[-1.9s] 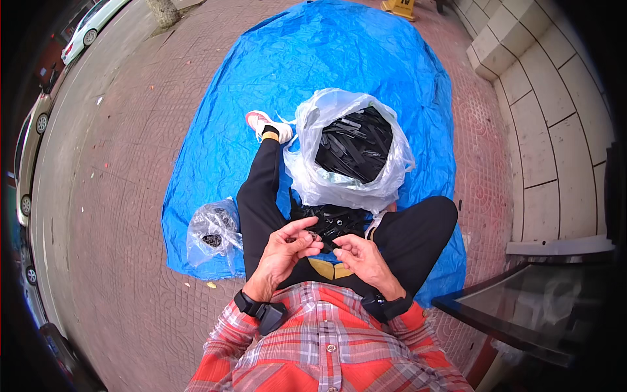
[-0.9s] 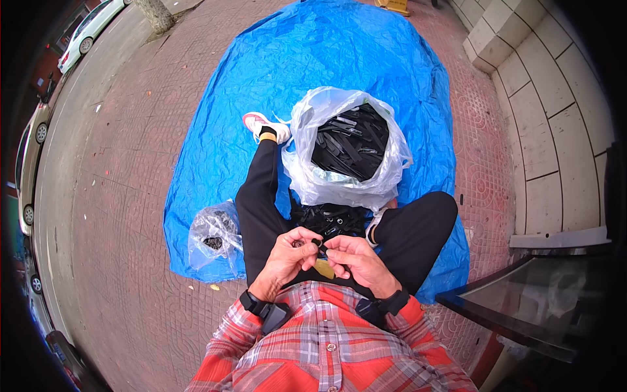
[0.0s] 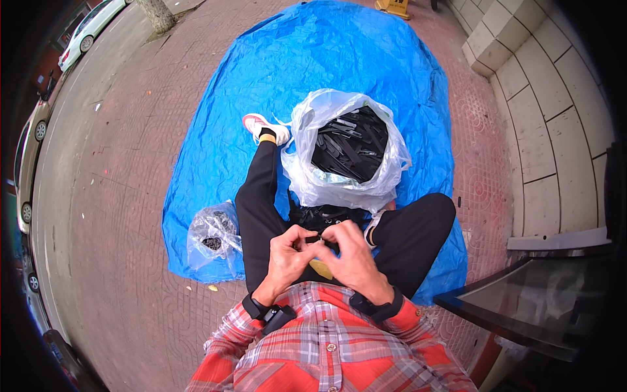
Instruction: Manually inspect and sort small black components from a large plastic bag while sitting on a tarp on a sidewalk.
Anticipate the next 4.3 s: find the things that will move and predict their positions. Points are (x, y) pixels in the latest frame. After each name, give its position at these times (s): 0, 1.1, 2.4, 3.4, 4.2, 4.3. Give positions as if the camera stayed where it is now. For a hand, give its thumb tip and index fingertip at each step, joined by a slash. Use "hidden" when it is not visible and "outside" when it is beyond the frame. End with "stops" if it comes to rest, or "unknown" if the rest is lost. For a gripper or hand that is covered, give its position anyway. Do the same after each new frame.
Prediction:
left hand: (319, 243)/(315, 237) (319, 234)/(324, 227) (315, 236)/(319, 227) (317, 248)/(317, 236) (325, 260)/(323, 246) (326, 260)/(323, 247)
right hand: (319, 247)/(329, 238) (327, 227)/(325, 232) (317, 254)/(317, 239) (325, 246)/(323, 245) stops

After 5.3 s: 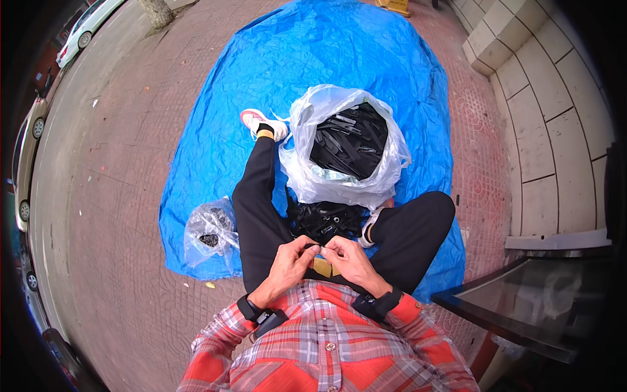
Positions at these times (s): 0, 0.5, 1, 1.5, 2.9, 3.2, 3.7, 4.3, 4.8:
black strap: hidden hidden (358, 165) (334, 236) (320, 239) (325, 234) stops
small metal ring: hidden (292, 241) (290, 227) (315, 237) (323, 242) hidden hidden hidden hidden
left hand: (316, 246)/(316, 249) (290, 236)/(297, 231) (282, 226)/(288, 217) (310, 239)/(315, 226) (323, 247)/(322, 237) (325, 242)/(321, 234) (325, 236)/(323, 229) (319, 234)/(322, 226) (319, 237)/(321, 231)
right hand: (322, 249)/(327, 255) (361, 160)/(363, 155) (366, 171)/(357, 161) (344, 248)/(340, 235) (328, 243)/(332, 237) (324, 235)/(329, 236) (332, 221)/(324, 232) (332, 223)/(326, 230) (325, 227)/(323, 233)

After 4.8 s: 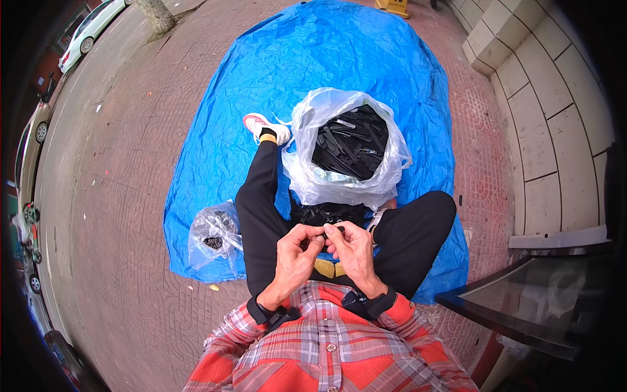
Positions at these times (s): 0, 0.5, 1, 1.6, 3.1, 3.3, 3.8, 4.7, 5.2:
black strap: (330, 232) (329, 234) (329, 239) (327, 245) (326, 248) (328, 235) hidden hidden hidden
left hand: (321, 237)/(324, 231) (323, 236)/(325, 230) (310, 235)/(321, 226) (319, 249)/(325, 238) (329, 255)/(327, 232) (324, 242)/(326, 227) (294, 232)/(297, 230) (295, 229)/(300, 223) (301, 231)/(309, 228)
right hand: (327, 227)/(326, 233) (326, 231)/(328, 233) (327, 249)/(324, 232) (329, 250)/(329, 230) (335, 247)/(333, 257) (328, 230)/(328, 244) (289, 233)/(292, 239) (364, 158)/(368, 154) (343, 253)/(329, 224)

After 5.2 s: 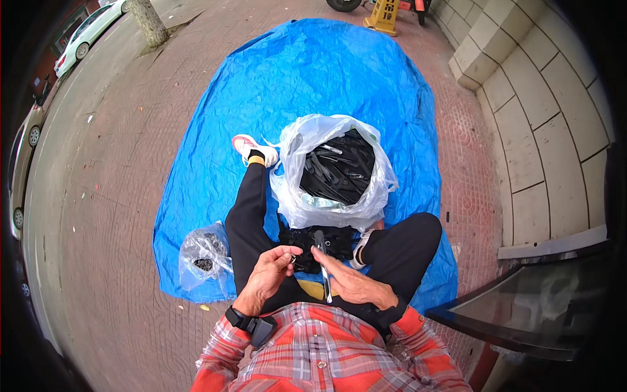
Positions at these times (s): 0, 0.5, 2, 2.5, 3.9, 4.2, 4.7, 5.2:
black strap: (322, 257) (326, 254) (307, 270) (306, 259) (320, 251) (318, 252) (318, 256) (313, 258)
small metal ring: (293, 259) (297, 255) (316, 274) hidden hidden hidden hidden hidden
left hand: (291, 255)/(298, 252) (296, 255)/(300, 244) (312, 277)/(314, 265) (311, 262)/(308, 251) stops
right hand: (332, 276)/(318, 249) (333, 269)/(326, 249) (321, 273)/(319, 278) (305, 266)/(315, 258) (318, 247)/(315, 255) (321, 246)/(317, 254) (324, 248)/(318, 256) (313, 259)/(317, 258)

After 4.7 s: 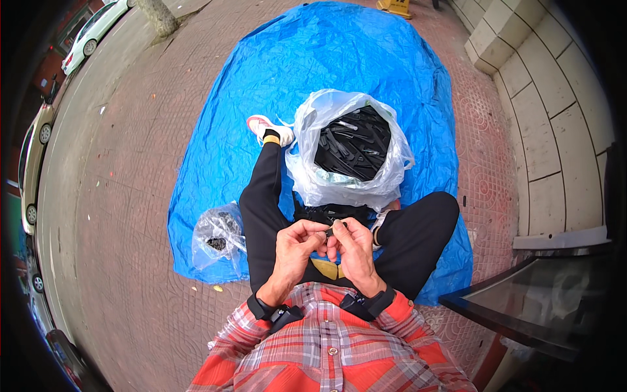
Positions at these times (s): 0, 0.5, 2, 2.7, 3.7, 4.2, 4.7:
black strap: (331, 231) (326, 234) (324, 241) (319, 249) (322, 228) hidden hidden
left hand: (323, 232)/(326, 228) (325, 234)/(325, 230) (327, 250)/(324, 238) (332, 260)/(330, 245) (275, 239)/(277, 234) (233, 243)/(221, 239) (225, 243)/(223, 239)
right hand: (338, 223)/(332, 232) (326, 234)/(330, 233) (330, 234)/(324, 241) (329, 246)/(330, 237) (331, 236)/(334, 237) (335, 223)/(333, 219) (340, 151)/(344, 144)

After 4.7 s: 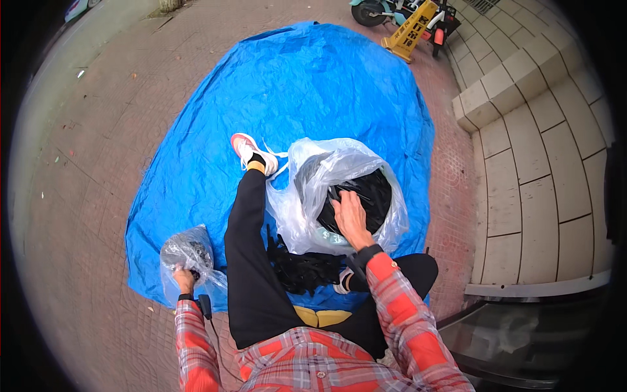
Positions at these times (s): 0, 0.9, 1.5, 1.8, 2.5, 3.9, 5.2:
black strap: hidden (374, 248) (328, 298) (329, 296) (326, 307) (328, 298) (335, 297)
handful of small metal rings: hidden (205, 297) (308, 306) (313, 299) (308, 304) stops
left hand: (186, 266)/(184, 262) (199, 285)/(206, 287) (318, 295)/(322, 292) (314, 300)/(317, 291) (311, 303)/(315, 293) (328, 303)/(325, 295) (326, 301)/(327, 299)
right hand: (336, 203)/(341, 197) (374, 251)/(369, 248) (340, 301)/(344, 296) (338, 306)/(337, 297) (335, 315)/(325, 306) (330, 297)/(335, 296) (334, 294)/(326, 297)

